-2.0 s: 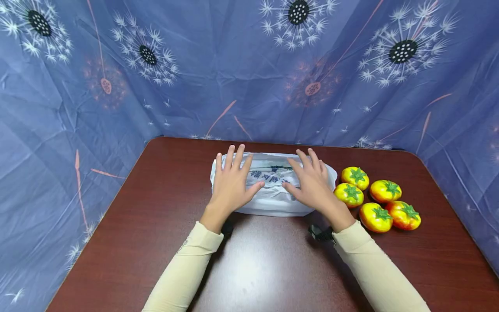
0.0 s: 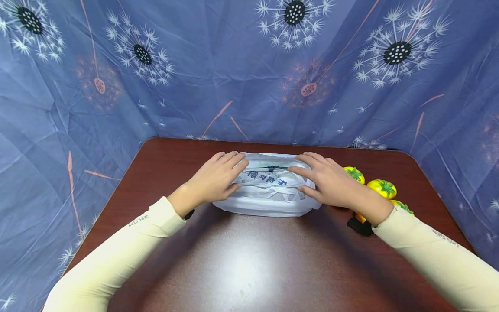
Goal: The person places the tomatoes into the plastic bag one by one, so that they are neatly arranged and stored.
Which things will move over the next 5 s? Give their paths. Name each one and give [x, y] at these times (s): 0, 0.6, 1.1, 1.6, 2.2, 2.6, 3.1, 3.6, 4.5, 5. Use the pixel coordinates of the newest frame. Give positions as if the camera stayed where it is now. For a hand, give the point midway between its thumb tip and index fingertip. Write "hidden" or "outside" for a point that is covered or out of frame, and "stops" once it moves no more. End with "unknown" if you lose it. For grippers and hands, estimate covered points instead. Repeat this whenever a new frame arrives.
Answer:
left hand: [249, 174] [248, 178] [240, 180] [235, 180] [232, 179] [231, 184] [227, 183] [231, 185] [229, 189] [228, 188]

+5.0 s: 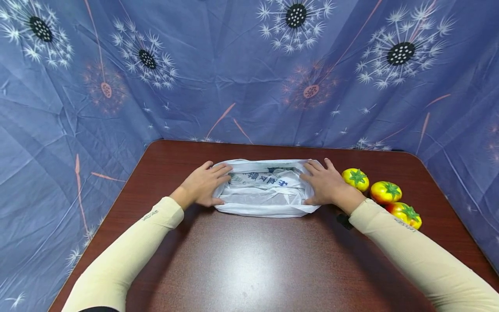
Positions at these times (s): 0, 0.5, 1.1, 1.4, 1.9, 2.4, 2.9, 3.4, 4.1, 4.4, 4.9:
right hand: [307, 189] [305, 187] [309, 185] [308, 185] [307, 183] [305, 186] [304, 186] [305, 179] [344, 171] [354, 172] [371, 175]

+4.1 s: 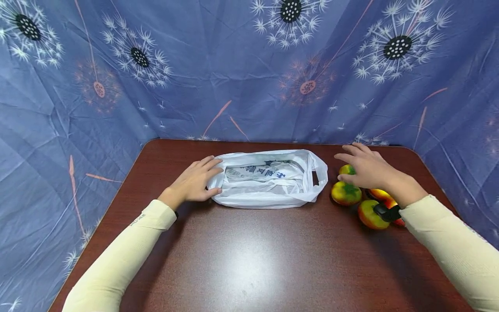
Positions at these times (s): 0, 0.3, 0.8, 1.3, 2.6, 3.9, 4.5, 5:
red and yellow tomato: [400, 213] [400, 213] [400, 213] [400, 213] [400, 213] [407, 212] [422, 193] [407, 162]
right hand: [341, 167] [352, 168] [369, 171] [371, 171] [409, 210] [410, 208] [425, 190] [409, 159]

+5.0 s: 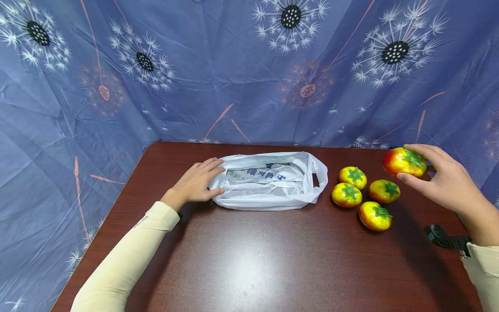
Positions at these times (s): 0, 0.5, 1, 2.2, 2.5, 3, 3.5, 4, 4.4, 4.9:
red and yellow tomato: [405, 163] [379, 156] [352, 157] [298, 164] [291, 167] [276, 166] [267, 169] [262, 169] [256, 170] [251, 171]
right hand: [407, 161] [380, 156] [352, 158] [299, 165] [290, 168] [275, 167] [267, 169] [261, 169] [255, 170] [250, 171]

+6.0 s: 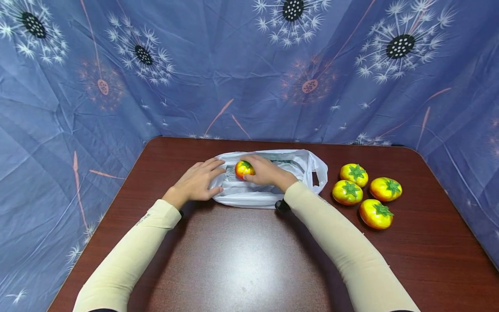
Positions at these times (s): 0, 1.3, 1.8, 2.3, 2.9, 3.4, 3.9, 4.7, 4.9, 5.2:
right hand: [246, 168] [242, 171] [242, 171] [242, 171] [243, 172] [242, 172] [243, 172] [273, 172] [285, 171] [306, 163]

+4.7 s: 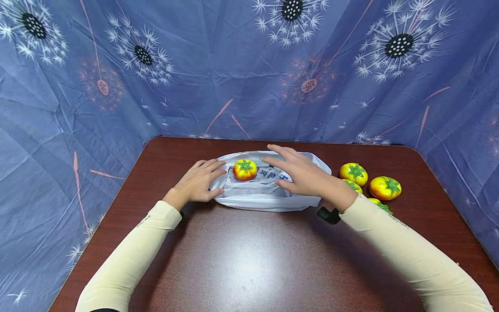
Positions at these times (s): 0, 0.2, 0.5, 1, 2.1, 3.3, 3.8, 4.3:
right hand: [273, 171] [285, 170] [306, 162] [335, 157] [377, 179] [390, 189] [389, 185] [387, 182]

